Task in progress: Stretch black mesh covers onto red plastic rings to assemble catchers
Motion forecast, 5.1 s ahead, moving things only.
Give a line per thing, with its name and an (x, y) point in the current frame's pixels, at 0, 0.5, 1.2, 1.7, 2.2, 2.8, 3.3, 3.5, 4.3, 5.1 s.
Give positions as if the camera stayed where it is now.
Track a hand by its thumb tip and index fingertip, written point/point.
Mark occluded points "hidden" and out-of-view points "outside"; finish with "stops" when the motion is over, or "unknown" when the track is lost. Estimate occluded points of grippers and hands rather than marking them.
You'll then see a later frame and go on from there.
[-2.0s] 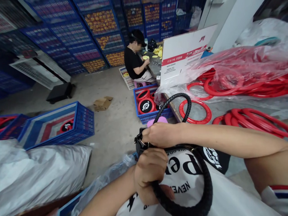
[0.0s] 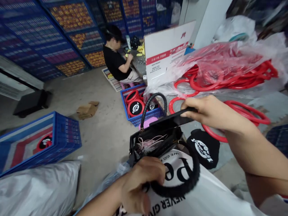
black handbag with braided handles: (155, 142) (151, 137) (174, 133) (171, 130) (164, 133) (161, 134) (172, 139) (180, 136) (191, 139) (190, 137)
black smartphone: (173, 119) (198, 116) (165, 141) (157, 143) (149, 140) (142, 145) (144, 140) (141, 138) (144, 134) (141, 132)
left hand: (155, 193)/(158, 191) (142, 133)/(165, 133) (147, 135)/(174, 138) (139, 140)/(169, 134) (131, 138)/(163, 137) (125, 143)/(157, 141) (131, 135)/(154, 133) (129, 134)/(149, 129) (131, 130)/(154, 127) (127, 130)/(150, 124)
right hand: (181, 114)/(183, 114) (229, 90)/(217, 92) (151, 122)/(153, 118) (173, 104)/(162, 114) (174, 138)/(163, 125) (168, 120)/(169, 119) (185, 139)/(188, 132) (199, 134)/(203, 131) (205, 130)/(212, 131) (200, 128)/(205, 129)

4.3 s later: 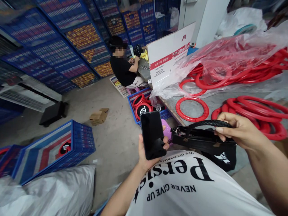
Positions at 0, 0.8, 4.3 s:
black handbag with braided handles: (202, 139) (201, 137) (221, 90)
black smartphone: (153, 135) (150, 134) (120, 133)
left hand: (141, 132)/(162, 128) (138, 132)/(158, 126) (116, 132)/(123, 127)
right hand: (214, 128)/(221, 128) (208, 126)/(215, 127) (188, 146)/(187, 149)

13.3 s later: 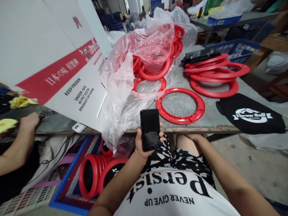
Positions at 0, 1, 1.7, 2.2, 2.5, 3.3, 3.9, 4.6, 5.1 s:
black smartphone: (150, 129) (155, 113) (150, 110) (121, 107) (117, 110) (121, 106) (120, 107) (120, 111) (120, 112)
left hand: (139, 128)/(158, 123) (148, 109)/(158, 107) (145, 105)/(153, 106) (121, 104)/(123, 106) (113, 106)/(118, 108) (126, 107)/(118, 105) (124, 109)/(115, 108) (126, 112)/(116, 110) (127, 113)/(119, 112)

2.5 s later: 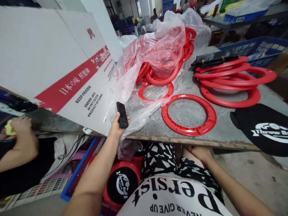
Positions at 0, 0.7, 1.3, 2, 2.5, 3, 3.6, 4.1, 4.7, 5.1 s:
black smartphone: (122, 115) (127, 111) (126, 112) (126, 116) (125, 117) (125, 117) (127, 119) (129, 122) (126, 121) (125, 119)
left hand: (119, 111)/(124, 113) (132, 112)/(124, 110) (130, 114)/(121, 112) (132, 117)/(122, 115) (132, 118)/(125, 116) (137, 122)/(130, 117) (134, 125)/(124, 121) (135, 130)/(125, 119) (131, 131)/(115, 121) (130, 125)/(120, 119)
right hand: (187, 144)/(189, 142) (185, 146)/(188, 142) (186, 146)/(189, 142) (186, 146)/(190, 142) (186, 146)/(190, 142) (191, 157)/(190, 148) (192, 158)/(190, 150) (194, 160)/(191, 151) stops

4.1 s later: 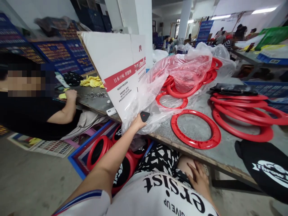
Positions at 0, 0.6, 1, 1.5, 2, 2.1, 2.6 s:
black smartphone: (144, 117) (142, 115) (141, 114) (141, 115) (140, 116) (135, 116) hidden
left hand: (146, 124)/(141, 113) (143, 124)/(135, 111) (143, 119)/(137, 112) (145, 118)/(138, 111) (142, 122)/(138, 112) (139, 123)/(133, 112) unknown

